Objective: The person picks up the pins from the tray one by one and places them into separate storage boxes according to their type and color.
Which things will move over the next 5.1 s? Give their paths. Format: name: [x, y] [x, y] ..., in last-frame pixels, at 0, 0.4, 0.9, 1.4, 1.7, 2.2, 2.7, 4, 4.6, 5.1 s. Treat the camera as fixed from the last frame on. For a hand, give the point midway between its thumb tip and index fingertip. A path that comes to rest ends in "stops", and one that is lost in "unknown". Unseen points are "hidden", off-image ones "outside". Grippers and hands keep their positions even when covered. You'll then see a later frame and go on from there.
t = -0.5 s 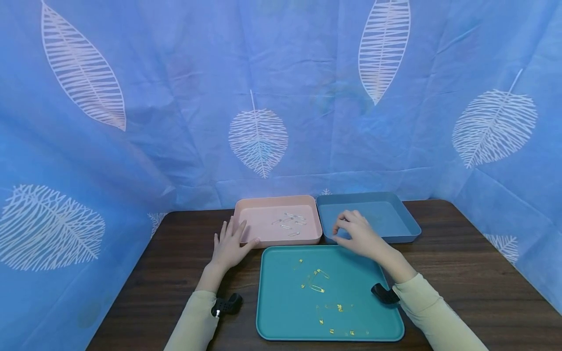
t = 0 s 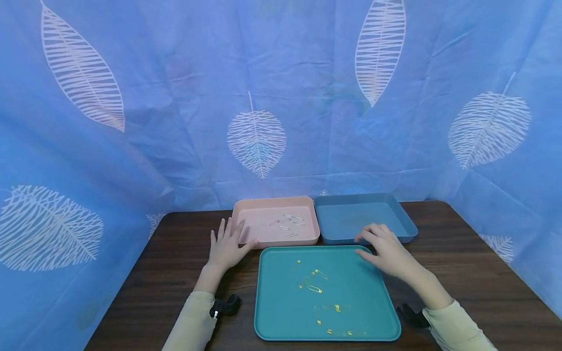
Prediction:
gold safety pin: [296, 264] [296, 264] [296, 264] [296, 264] [296, 264] [296, 264] [296, 264] [299, 265] [308, 244] [317, 232]
left hand: [257, 230] [266, 232] [281, 244] [298, 258] [303, 264] [299, 267] [297, 268] [300, 268] [307, 247] [321, 235]
right hand: [362, 249] [370, 260] [376, 282] [374, 284] [372, 284] [375, 299] stops

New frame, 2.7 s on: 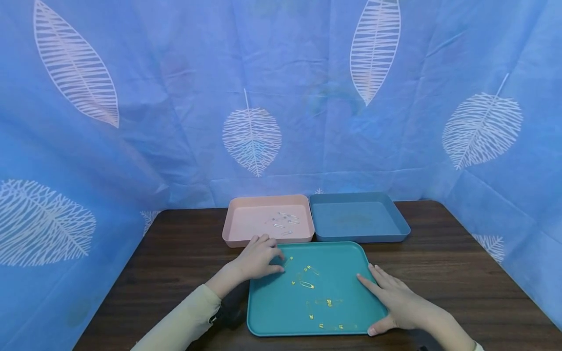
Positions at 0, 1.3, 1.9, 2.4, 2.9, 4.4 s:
gold safety pin: [288, 261] [293, 263] [302, 242] [311, 230] [320, 217] [332, 198]
left hand: [291, 266] [293, 266] [301, 245] [315, 234] [321, 219] [333, 200]

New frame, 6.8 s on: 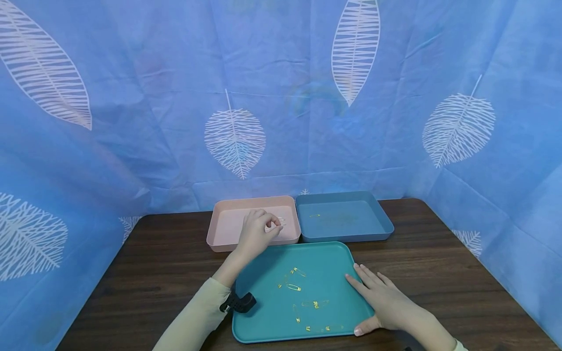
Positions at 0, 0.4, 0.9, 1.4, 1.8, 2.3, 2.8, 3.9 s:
gold safety pin: [283, 282] [283, 282] [283, 282] [283, 282] [282, 282] [284, 281] [285, 273] [296, 247]
left hand: [286, 227] [284, 241] [287, 260] [288, 279] [286, 283] [284, 283] [284, 275] [295, 247]

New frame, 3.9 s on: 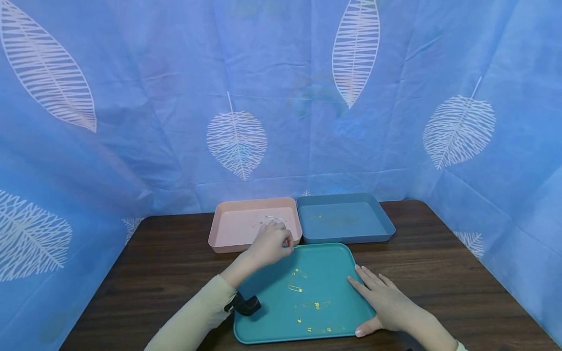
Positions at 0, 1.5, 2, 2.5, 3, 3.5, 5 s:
gold safety pin: [297, 248] [316, 219] [317, 217] [315, 218] stops
left hand: [297, 248] [319, 221] [319, 218] [318, 218] [319, 217] [316, 221] [298, 267]

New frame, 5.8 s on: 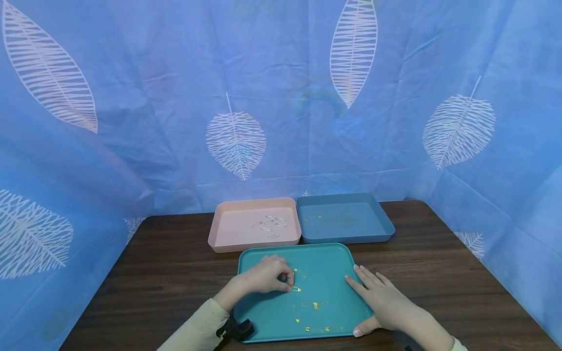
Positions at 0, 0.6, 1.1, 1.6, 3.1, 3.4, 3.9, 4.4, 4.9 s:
gold safety pin: [296, 289] [295, 289] [300, 284] [307, 265] [324, 217] [323, 216] [321, 218] [319, 224] [319, 224]
left hand: [297, 290] [295, 290] [298, 284] [308, 268] [324, 219] stops

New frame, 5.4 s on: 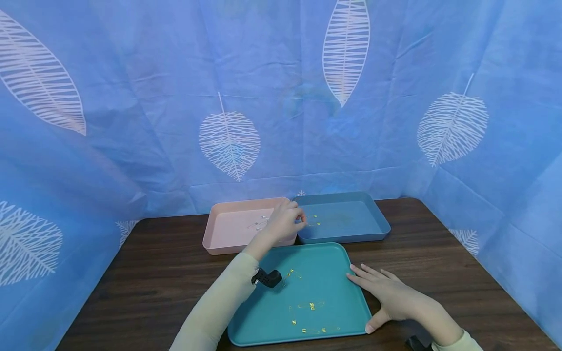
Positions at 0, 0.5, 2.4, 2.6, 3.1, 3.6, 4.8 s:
gold safety pin: [288, 277] [288, 277] [288, 277] [286, 278] [287, 276] [290, 269] [310, 242]
left hand: [312, 224] [302, 239] [290, 279] [288, 279] [287, 277] [293, 271] [312, 242]

